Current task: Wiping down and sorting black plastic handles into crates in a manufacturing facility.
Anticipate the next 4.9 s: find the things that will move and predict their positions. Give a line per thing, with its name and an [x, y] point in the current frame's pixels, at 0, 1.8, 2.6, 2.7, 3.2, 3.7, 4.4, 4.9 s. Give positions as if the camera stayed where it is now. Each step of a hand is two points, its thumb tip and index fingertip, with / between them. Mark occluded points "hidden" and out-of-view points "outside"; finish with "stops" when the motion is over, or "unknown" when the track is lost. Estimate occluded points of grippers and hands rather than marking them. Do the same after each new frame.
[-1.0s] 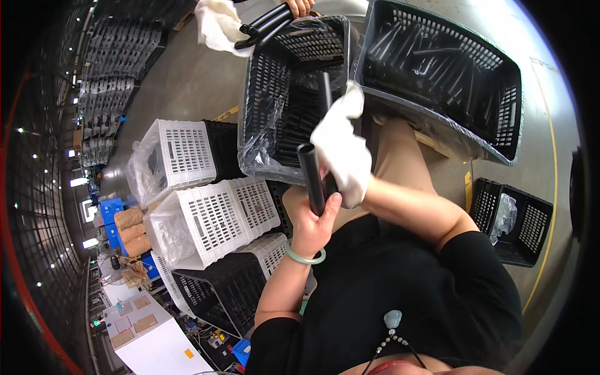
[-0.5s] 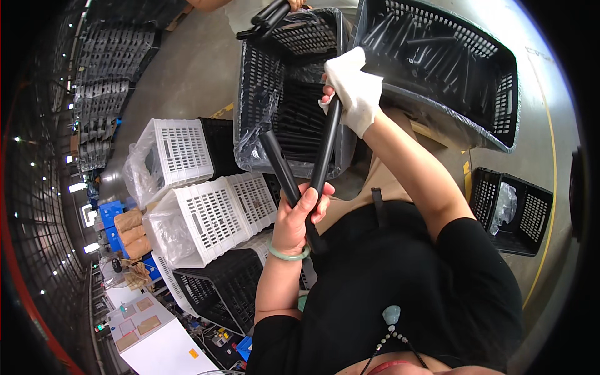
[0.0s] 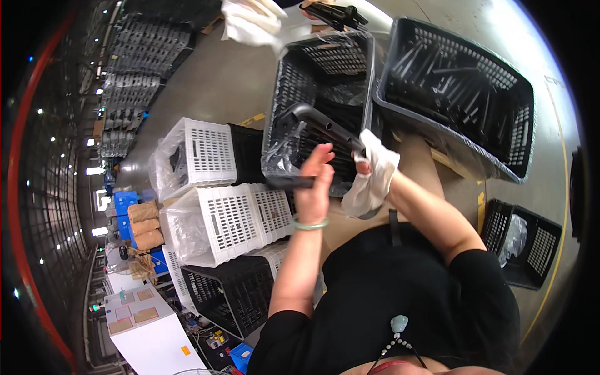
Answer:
white wiping cloth: [372, 174] [358, 153] [378, 117] [380, 121] [353, 154] [365, 155] [381, 101] [378, 143]
pair of black plastic handles: [321, 150] [328, 156] [327, 163] [320, 162] [335, 155] [338, 156] [368, 177] [341, 189]
left hand: [329, 166]/[320, 145] [347, 183]/[334, 177] [339, 199]/[336, 174] [338, 197]/[332, 173] [355, 184]/[346, 176] [352, 179]/[354, 183] [365, 221]/[371, 220] [333, 200]/[353, 209]
right hand: [362, 138]/[360, 153] [337, 159]/[330, 135] [374, 88]/[364, 90] [381, 98]/[381, 103] [337, 147]/[336, 152] [345, 147]/[346, 149] [395, 74]/[392, 80] [368, 158]/[368, 152]

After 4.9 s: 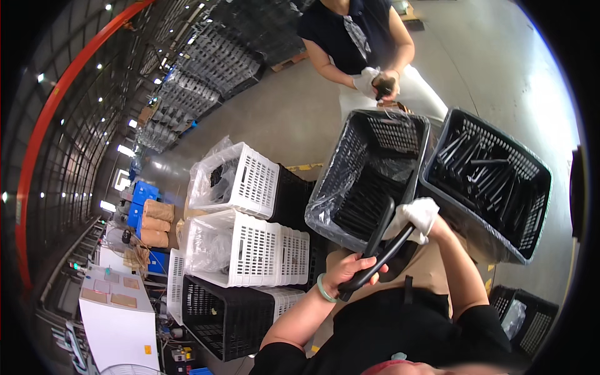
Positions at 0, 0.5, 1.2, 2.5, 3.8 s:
white wiping cloth: [415, 217] [392, 233] [362, 232] [423, 208] [523, 214]
pair of black plastic handles: [380, 248] [369, 214] [347, 219] [373, 215] hidden
left hand: [372, 256]/[384, 268] [378, 234]/[368, 223] [358, 251]/[355, 245] [371, 248]/[386, 239] [337, 243]/[340, 243]
right hand: [404, 229]/[405, 224] [383, 215]/[376, 225] [347, 243]/[349, 240] [406, 209]/[406, 204] [510, 206]/[513, 208]

